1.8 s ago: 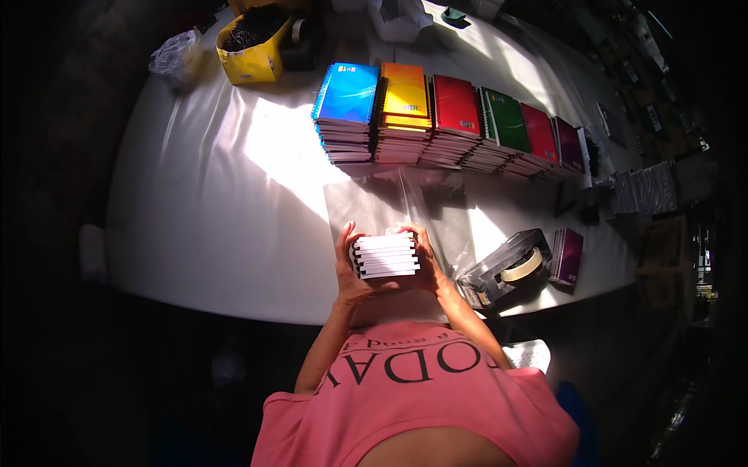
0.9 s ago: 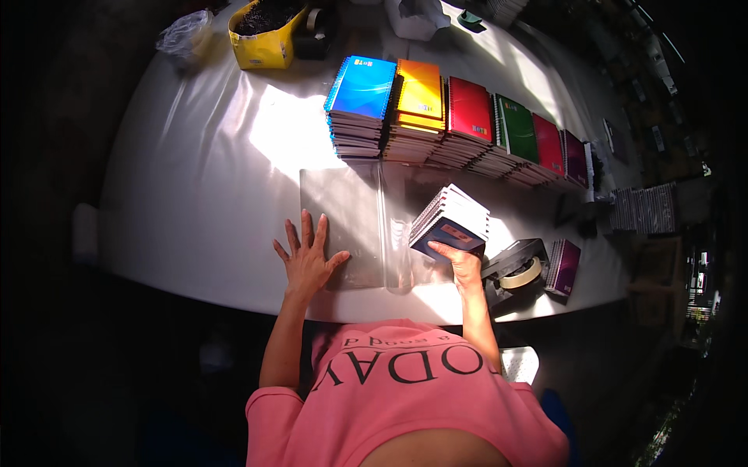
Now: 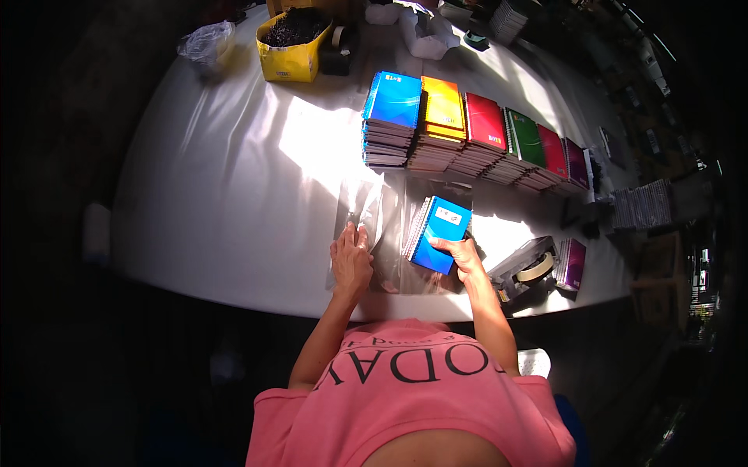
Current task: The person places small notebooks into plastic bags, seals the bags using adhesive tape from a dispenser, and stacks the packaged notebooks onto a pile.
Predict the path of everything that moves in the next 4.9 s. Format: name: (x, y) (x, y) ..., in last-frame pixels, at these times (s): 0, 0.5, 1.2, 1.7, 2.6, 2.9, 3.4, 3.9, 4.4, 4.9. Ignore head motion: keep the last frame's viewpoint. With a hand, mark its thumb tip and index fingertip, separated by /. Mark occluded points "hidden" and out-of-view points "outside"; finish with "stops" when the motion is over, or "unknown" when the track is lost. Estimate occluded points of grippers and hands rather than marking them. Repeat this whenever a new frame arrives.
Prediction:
bundle of small spiral notebooks with blue cover: (438, 235) (438, 235) (438, 229) (395, 225) (398, 229) (397, 228) (396, 221) (397, 227) stops
clear plastic wrapper: (369, 231) (373, 229) (369, 237) (362, 244) (397, 235) (413, 241) (402, 228) (408, 231) (392, 226) (391, 225)
left hand: (371, 258)/(357, 226) (368, 246)/(359, 224) (358, 252)/(356, 214) (362, 254)/(357, 199) (386, 252)/(397, 220) (384, 255)/(396, 223) (392, 250)/(424, 225) (388, 252)/(414, 234) (392, 256)/(407, 239) (401, 259)/(400, 215)
right hand: (431, 241)/(435, 226) (430, 243)/(434, 226) (430, 238)/(433, 222) (387, 233)/(393, 225) (417, 229)/(442, 214) (433, 258)/(458, 252) (405, 258)/(416, 242) (439, 213)/(457, 208) (419, 241)/(389, 214) (411, 236)/(406, 230)

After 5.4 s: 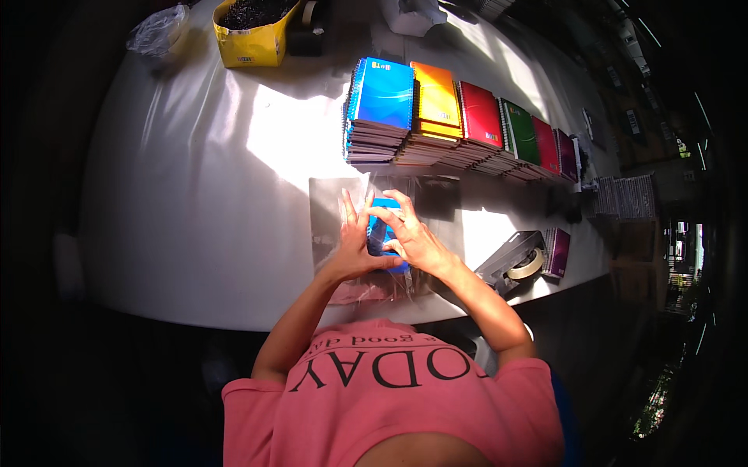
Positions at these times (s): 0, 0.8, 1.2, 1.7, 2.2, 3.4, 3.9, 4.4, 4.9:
bundle of small spiral notebooks with blue cover: (387, 233) (386, 237) (386, 235) (386, 236) (388, 235) (368, 248) (377, 243) stops
clear plastic wrapper: (387, 237) (384, 239) (384, 238) (384, 239) (386, 238) (367, 251) (375, 247) stops
piece of clear tape: hidden hidden hidden (491, 306) (383, 241) hidden hidden hidden hidden
left hand: (400, 254)/(387, 207) (380, 241)/(386, 216) (378, 240)/(385, 215) (377, 242)/(387, 215) (378, 245)/(389, 213) (384, 288)/(334, 204) (357, 276)/(340, 237) (335, 275)/(378, 250) (336, 279)/(380, 242)
right hand: (390, 242)/(373, 211) (509, 291)/(509, 292) (510, 294)/(503, 284) (490, 309)/(494, 307) (391, 240)/(390, 243) (362, 281)/(408, 219) (376, 276)/(424, 234) (380, 274)/(386, 247) (397, 273)/(412, 250)

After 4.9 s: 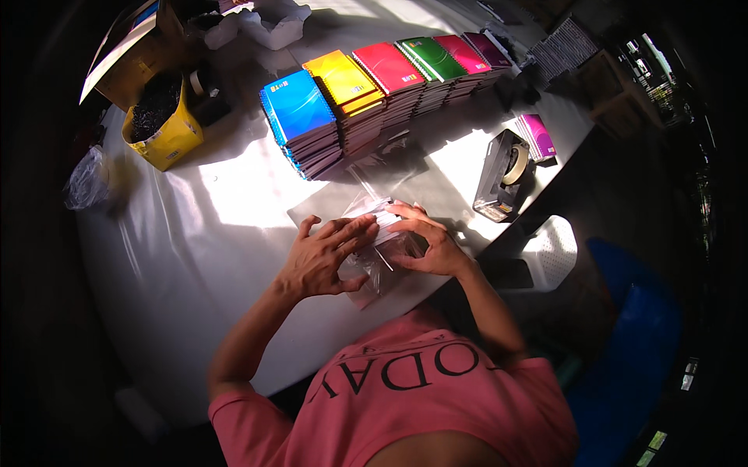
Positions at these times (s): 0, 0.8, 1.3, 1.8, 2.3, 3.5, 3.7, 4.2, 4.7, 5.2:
clear plastic wrapper: (374, 232) (377, 233) (367, 236) (369, 224) (365, 219) (374, 232) (373, 230) (376, 231) stops
piece of clear tape: hidden hidden hidden hidden hidden hidden hidden (504, 225) (385, 238) hidden
left hand: (359, 282)/(374, 228) (338, 287)/(375, 239) (330, 288)/(377, 237) (375, 228)/(368, 217) (348, 188)/(362, 182) (363, 254)/(381, 238) (364, 252)/(381, 238) (366, 252)/(376, 233) (370, 253)/(363, 222) (384, 257)/(389, 205)
right hand: (406, 244)/(405, 217) (504, 218)/(507, 215) (355, 229)/(343, 153) (392, 242)/(381, 214) (377, 214)/(365, 199) (497, 199)/(509, 192) (508, 185)/(498, 194) (506, 223)/(504, 223) (391, 235)/(383, 253) (373, 256)/(377, 254)

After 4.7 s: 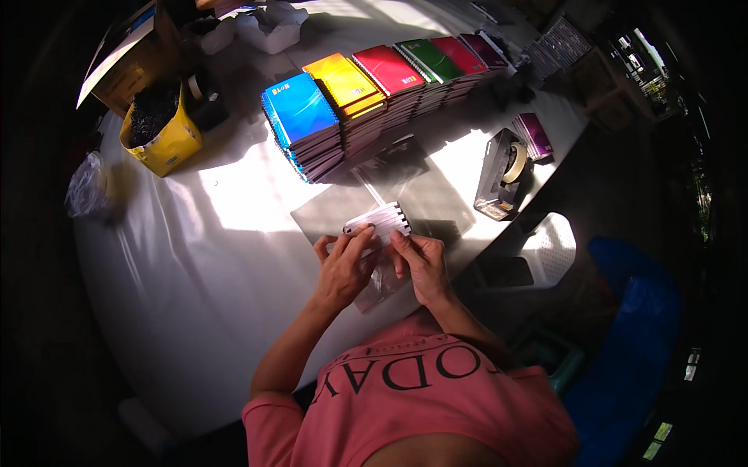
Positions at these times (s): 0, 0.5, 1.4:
left hand: (375, 255)/(368, 224) (388, 258)/(392, 206) (389, 276)/(389, 259)
right hand: (396, 235)/(388, 254) (377, 258)/(380, 256) (405, 261)/(405, 251)

